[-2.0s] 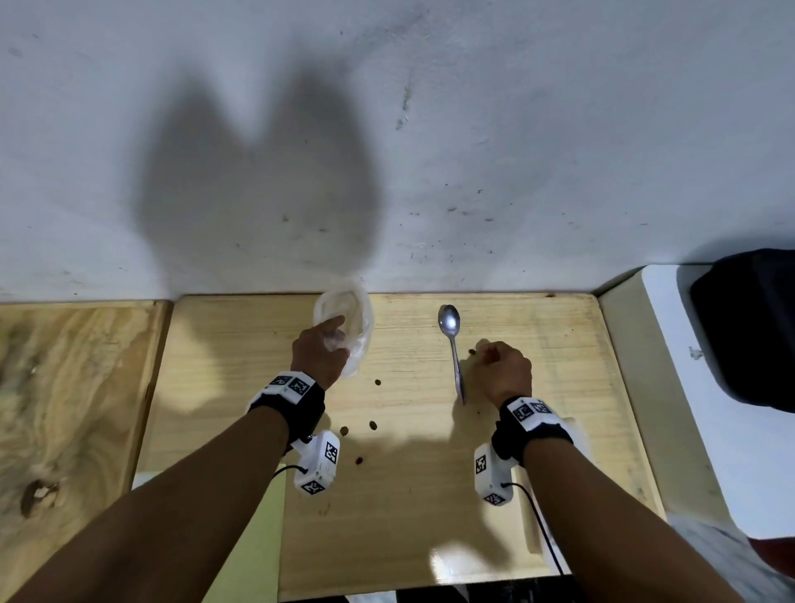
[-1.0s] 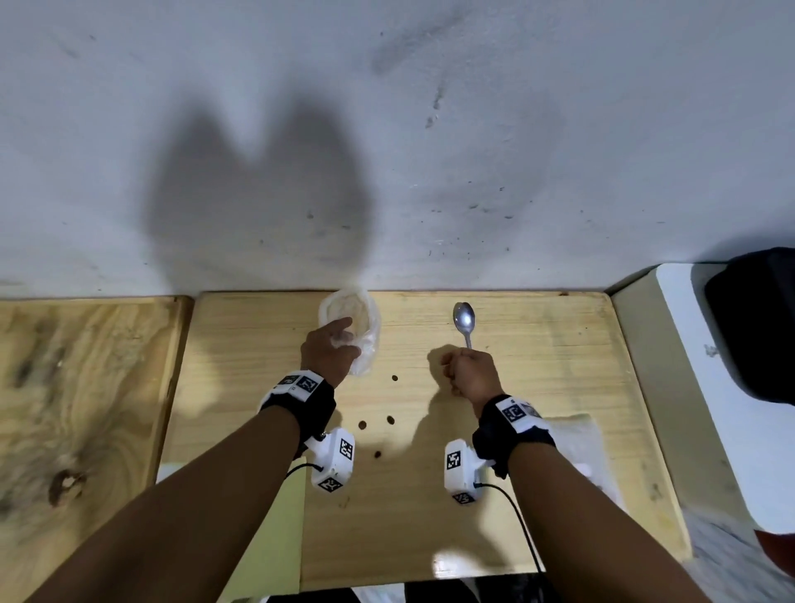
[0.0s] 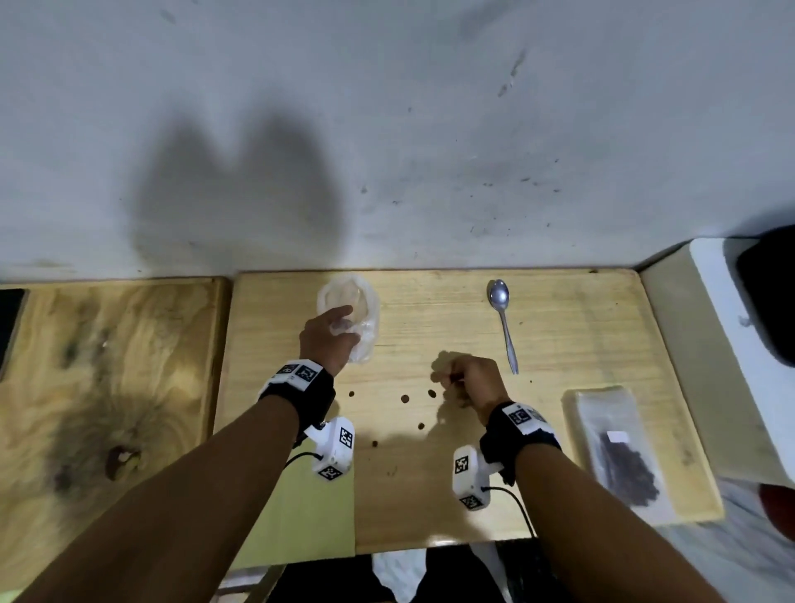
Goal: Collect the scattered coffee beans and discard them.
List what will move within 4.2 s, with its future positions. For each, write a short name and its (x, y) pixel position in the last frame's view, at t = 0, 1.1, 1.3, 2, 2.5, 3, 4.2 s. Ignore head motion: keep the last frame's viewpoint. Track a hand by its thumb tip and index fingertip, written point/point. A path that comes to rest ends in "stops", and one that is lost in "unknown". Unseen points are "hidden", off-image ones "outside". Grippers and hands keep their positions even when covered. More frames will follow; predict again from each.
clear plastic container: (349, 313) (358, 385) (337, 394) (317, 386) (302, 385) (308, 386) (300, 378)
left hand: (354, 334)/(352, 309) (370, 410)/(364, 383) (350, 419)/(343, 391) (327, 414)/(322, 384) (314, 414)/(310, 383) (318, 416)/(315, 384) (312, 405)/(305, 374)
right hand: (456, 373)/(443, 374) (446, 402)/(449, 389) (428, 398)/(432, 387) (435, 401)/(440, 400) (450, 416)/(452, 432) (422, 431)/(426, 433) (404, 405)/(407, 404)

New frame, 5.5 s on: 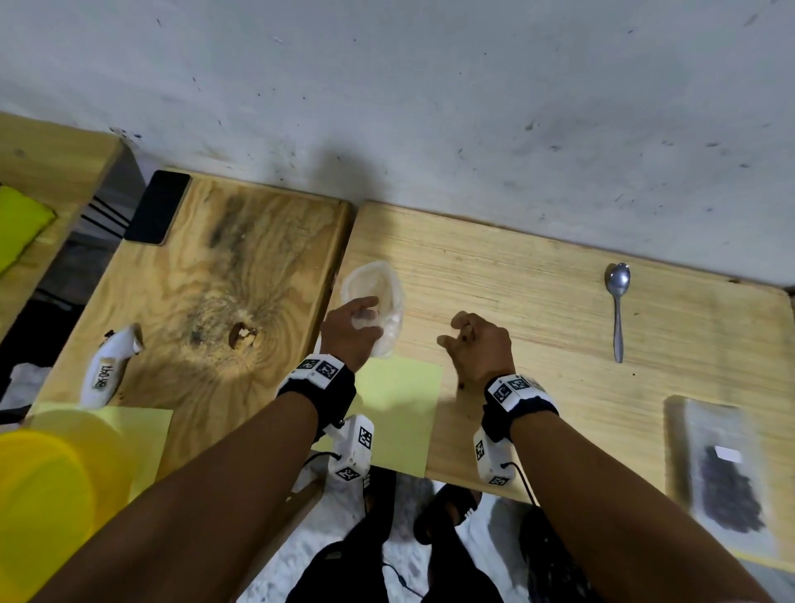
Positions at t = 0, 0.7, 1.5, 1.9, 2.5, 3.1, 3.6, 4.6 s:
clear plastic container: (373, 303) (380, 303) (394, 321) (392, 332) (418, 344) (676, 551) outside (656, 595)
left hand: (378, 331)/(379, 302) (385, 330)/(386, 301) (397, 349)/(399, 318) (398, 358)/(397, 328) (421, 370)/(424, 341) (655, 582)/(676, 554) outside outside/(657, 586)
right hand: (440, 337)/(451, 329) (458, 341)/(459, 336) (473, 390)/(471, 393) (456, 393)/(459, 387) (520, 399)/(515, 408) outside outside outside

